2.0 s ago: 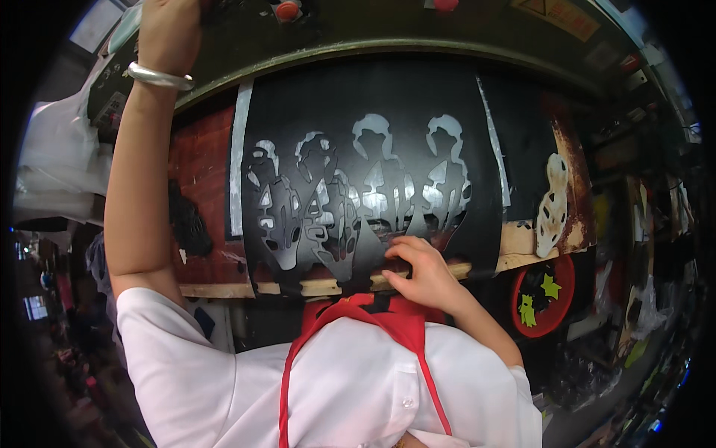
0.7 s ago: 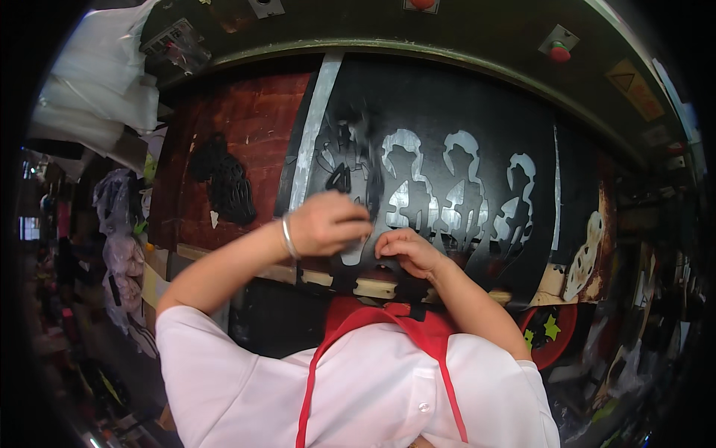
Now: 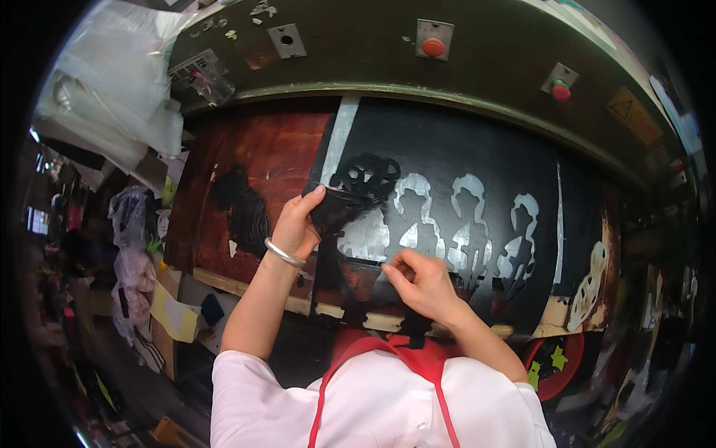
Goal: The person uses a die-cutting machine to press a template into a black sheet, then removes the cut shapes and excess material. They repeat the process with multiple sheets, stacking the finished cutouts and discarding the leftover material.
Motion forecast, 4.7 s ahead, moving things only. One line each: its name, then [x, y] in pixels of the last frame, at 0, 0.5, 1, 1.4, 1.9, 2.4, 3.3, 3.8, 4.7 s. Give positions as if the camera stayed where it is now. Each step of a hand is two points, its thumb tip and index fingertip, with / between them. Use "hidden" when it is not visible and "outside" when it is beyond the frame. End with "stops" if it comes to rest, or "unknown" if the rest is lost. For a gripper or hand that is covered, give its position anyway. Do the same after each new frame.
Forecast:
cream cutting die: [588, 289] [588, 289] [588, 289] [588, 289] [588, 289] [588, 289] [591, 276] [616, 287] [590, 270]
large black sheet: [442, 218] [444, 224] [445, 213] [438, 200] [438, 200] [459, 211] [436, 216] [431, 210] [453, 215]
bunch of black cutouts: [356, 193] [371, 198] [254, 127] [201, 150] [242, 208] stops
left hand: [316, 189]/[333, 190] [379, 213]/[387, 216] [146, 41]/[178, 47] [161, 113]/[165, 115] [255, 228]/[259, 219] [327, 286]/[320, 270] [327, 196]/[313, 186] [312, 194]/[300, 187] [329, 209]/[319, 193]
right hand: [386, 270]/[398, 269] [392, 225]/[399, 247] [398, 250]/[412, 261] [471, 259]/[476, 269] [491, 258]/[494, 271] [557, 280]/[563, 282] [562, 303]/[586, 296] [613, 304]/[614, 281] [595, 309]/[583, 271]

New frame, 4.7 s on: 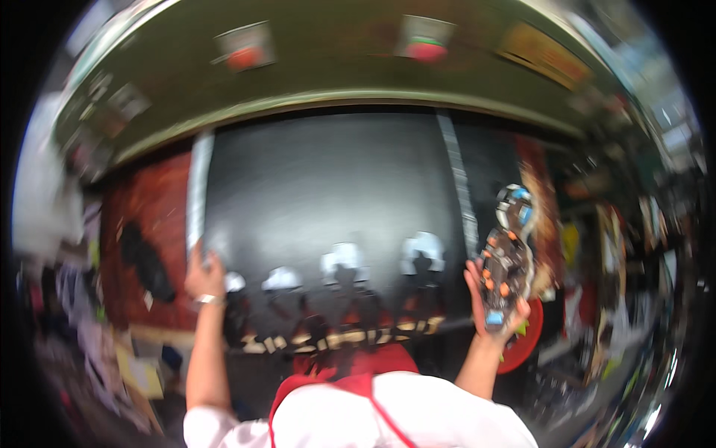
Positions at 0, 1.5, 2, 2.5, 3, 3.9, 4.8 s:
cream cutting die: [507, 258] hidden hidden [244, 159] [237, 183] [293, 186] [295, 147]
large black sheet: [333, 224] [285, 139] [275, 163] [237, 220] [274, 212] [274, 212] [310, 165]
red-brown wooden sliding board: [151, 230] [161, 202] [161, 196] [141, 223] [159, 241] [159, 241] [159, 209]
left hand: [210, 251]/[197, 238] [221, 184]/[219, 195] [234, 177]/[234, 188] [220, 209]/[211, 204] [238, 244]/[233, 232] [255, 257]/[241, 239] [205, 217]/[203, 216]
right hand: [524, 299]/[504, 252] [425, 67]/[480, 65] [476, 164]/[492, 154] [310, 147]/[329, 114] [255, 231]/[272, 173] [300, 246]/[306, 195] [435, 61]/[479, 56]

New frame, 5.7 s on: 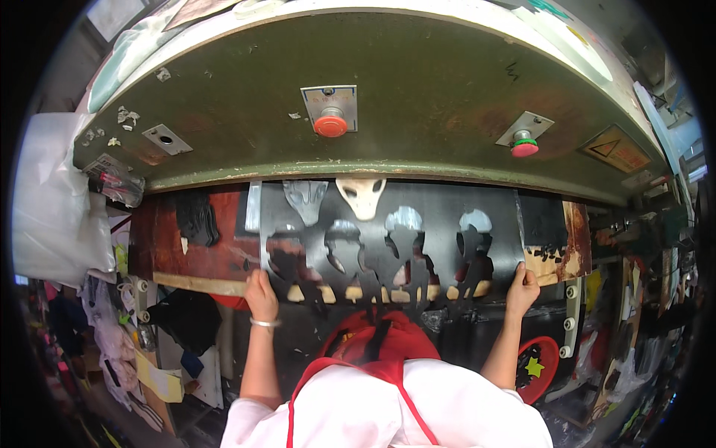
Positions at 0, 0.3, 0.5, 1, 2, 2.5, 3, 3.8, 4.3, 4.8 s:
cream cutting die: [361, 195] [361, 195] [361, 229] [382, 275] [419, 238] [423, 184] [420, 203] [416, 234] [428, 265] [457, 251]
large black sheet: [389, 230] [391, 251] [393, 268] [393, 268] [393, 268] [374, 244] [383, 232] [384, 280] stops
red-brown wooden sliding board: [207, 241] [206, 256] [200, 267] [200, 267] [200, 267] [198, 240] [204, 224] [203, 271] stops
left hand: [262, 271]/[265, 275] [258, 300]/[258, 297] [265, 308]/[256, 299] [387, 323]/[390, 340] [276, 300]/[284, 309] [265, 243]/[266, 252] [260, 235]/[262, 247] [359, 299]/[355, 284] [385, 400]/[377, 392] [428, 309]/[420, 327]
right hand: [519, 263]/[515, 274] [391, 248]/[423, 204] [351, 287]/[370, 231] [395, 325]/[417, 259] [416, 284]/[448, 229] [504, 139]/[559, 142] [509, 221]/[510, 227] [406, 280]/[432, 234] [429, 307]/[455, 255] [458, 286]/[470, 249]

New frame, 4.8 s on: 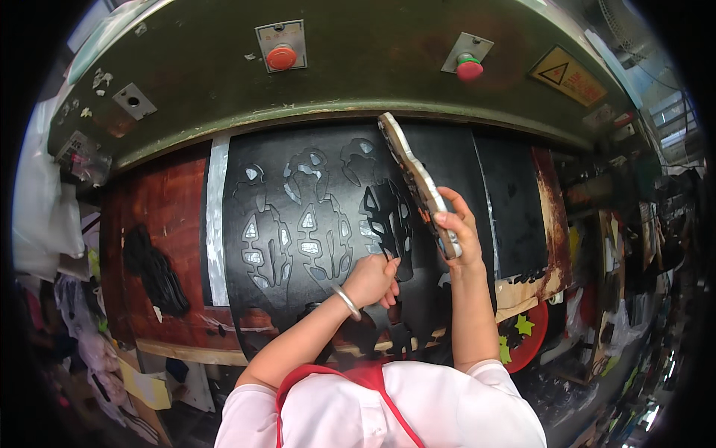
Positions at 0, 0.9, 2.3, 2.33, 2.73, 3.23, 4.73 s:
cream cutting die: [420, 185] [446, 172] [446, 172] [446, 172] [464, 227] [508, 253] [536, 289]
large black sheet: [352, 230] [366, 234] [358, 222] [360, 224] [379, 269] stops
bunch of black cutouts: hidden hidden hidden hidden hidden [453, 267] [370, 197]
red-brown wooden sliding board: [166, 235] [168, 212] [158, 235] [159, 240] [176, 271] stops
left hand: [400, 258]/[395, 280] [231, 256]/[226, 252] [210, 276]/[225, 282] [210, 278]/[222, 281] [270, 297]/[261, 283] [464, 297]/[461, 314] [395, 222]/[408, 202]
right hand: [426, 221]/[433, 189] [488, 187]/[498, 179] [471, 232]/[490, 226] [456, 233]/[483, 217] [428, 276]/[465, 231] [510, 282]/[499, 248] [434, 288]/[413, 318]

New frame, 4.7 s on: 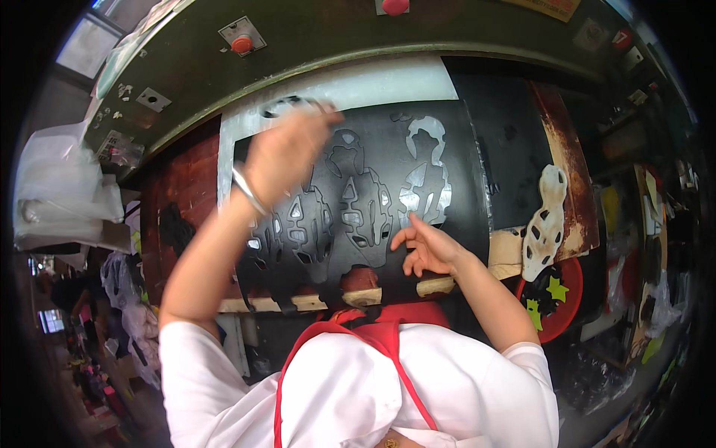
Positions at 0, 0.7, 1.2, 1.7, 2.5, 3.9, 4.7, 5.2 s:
large black sheet: [364, 207] [343, 206] [330, 211] [322, 213] [325, 205] [259, 234] stops
bunch of black cutouts: [293, 114] [203, 60] [281, 207] [185, 114] [224, 209] [95, 335] [130, 383] [136, 393]
left hand: [320, 131]/[334, 114] [145, 35]/[162, 31] [317, 269]/[317, 255] [115, 99]/[126, 93] [232, 230]/[238, 227] [74, 331]/[73, 324] [105, 388]/[107, 389] [111, 400]/[114, 400]
right hand: [414, 213]/[397, 248] [400, 259]/[411, 254] [345, 259]/[344, 263] [354, 274]/[355, 258] [297, 273]/[298, 278] [145, 442]/[115, 421] unknown

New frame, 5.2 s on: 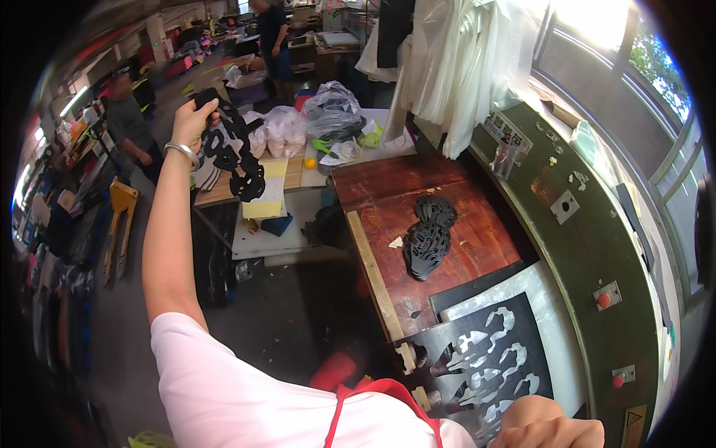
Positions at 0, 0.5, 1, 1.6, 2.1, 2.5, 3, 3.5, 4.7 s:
bunch of black cutouts: [232, 148] [245, 128] [270, 107] [294, 110] [290, 115] [287, 117] [292, 117] [272, 120] [323, 195]
left hand: [217, 99]/[217, 103] [229, 69]/[228, 69] [259, 53]/[259, 50] [274, 50]/[274, 47] [282, 66]/[282, 62] [278, 70]/[276, 65] [277, 74]/[276, 72] [258, 76]/[257, 74] [325, 165]/[327, 155]

